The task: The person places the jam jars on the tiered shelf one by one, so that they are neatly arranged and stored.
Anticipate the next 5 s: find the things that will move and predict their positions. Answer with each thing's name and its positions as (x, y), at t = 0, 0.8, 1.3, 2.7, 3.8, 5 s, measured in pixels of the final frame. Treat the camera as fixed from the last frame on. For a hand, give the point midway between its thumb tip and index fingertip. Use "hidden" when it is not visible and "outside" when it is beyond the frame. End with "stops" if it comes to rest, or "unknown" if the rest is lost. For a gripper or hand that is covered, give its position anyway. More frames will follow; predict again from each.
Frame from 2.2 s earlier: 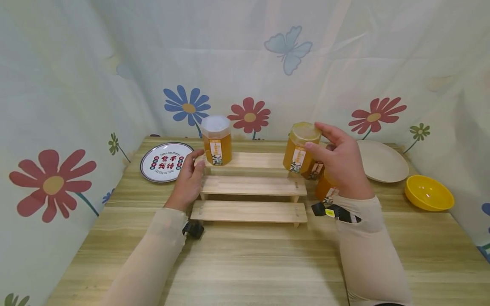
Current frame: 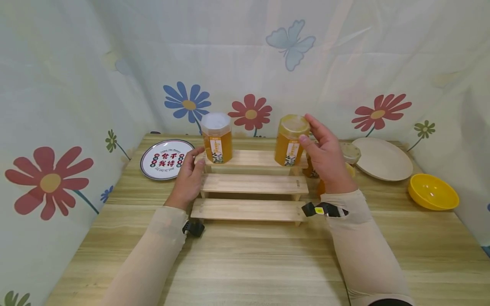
right hand: (297, 126) (294, 125) (294, 125) (326, 142) (330, 169) (328, 169)

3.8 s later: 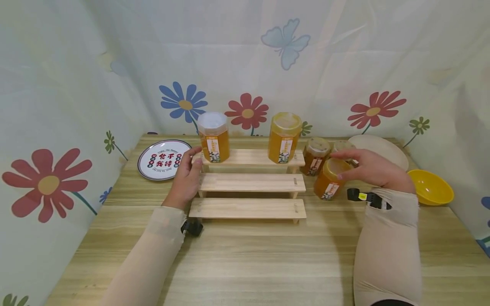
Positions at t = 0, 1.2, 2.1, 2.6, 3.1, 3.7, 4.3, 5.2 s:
orange jam jar with yellowish lid: (332, 179) (331, 179) (318, 176) (306, 175) (306, 174) (302, 173) (290, 173) (274, 173)
right hand: (326, 166) (324, 167) (315, 165) (302, 164) (304, 162) (297, 160) (285, 161) (269, 159)

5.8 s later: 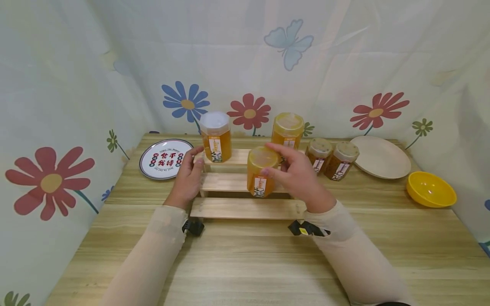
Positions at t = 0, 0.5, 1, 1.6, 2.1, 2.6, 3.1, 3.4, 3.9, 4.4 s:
orange jam jar with yellowish lid: (262, 172) (255, 171) (251, 170) stops
right hand: (257, 157) (255, 154) (250, 153) (254, 151) (301, 139) (317, 134) (310, 142) (312, 143) (313, 146) (312, 149)

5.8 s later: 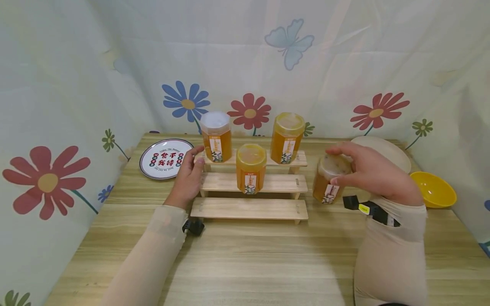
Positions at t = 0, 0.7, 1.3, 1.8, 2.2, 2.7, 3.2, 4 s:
dark amber jam jar: (331, 179) (308, 195) (290, 198) (288, 199) (280, 199) (270, 201) (264, 202) (264, 203)
right hand: (320, 166) (298, 184) (282, 188) (287, 188) (279, 188) (267, 190) (261, 192) (261, 193)

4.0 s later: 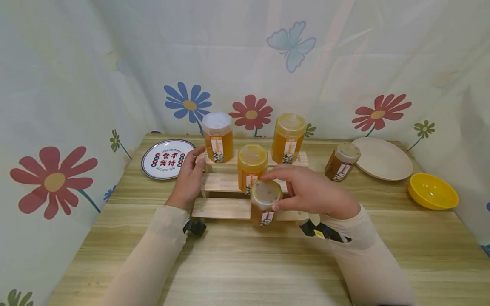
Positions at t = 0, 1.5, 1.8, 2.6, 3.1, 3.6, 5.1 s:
dark amber jam jar: (265, 203) (255, 206) (246, 207) (230, 204) (222, 199) (218, 197) (218, 198)
right hand: (262, 193) (250, 196) (243, 196) (227, 192) (220, 187) (217, 185) (320, 128)

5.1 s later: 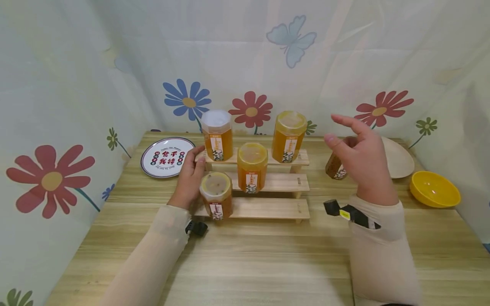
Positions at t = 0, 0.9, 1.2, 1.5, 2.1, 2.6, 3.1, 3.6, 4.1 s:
dark amber jam jar: (338, 164) (342, 160) (342, 161) (342, 162) (342, 162) (342, 164) (340, 166) (335, 178) (328, 192)
right hand: (321, 126) (341, 140) (338, 143) (337, 144) (338, 149) (334, 150) (331, 153) (325, 165) (316, 177)

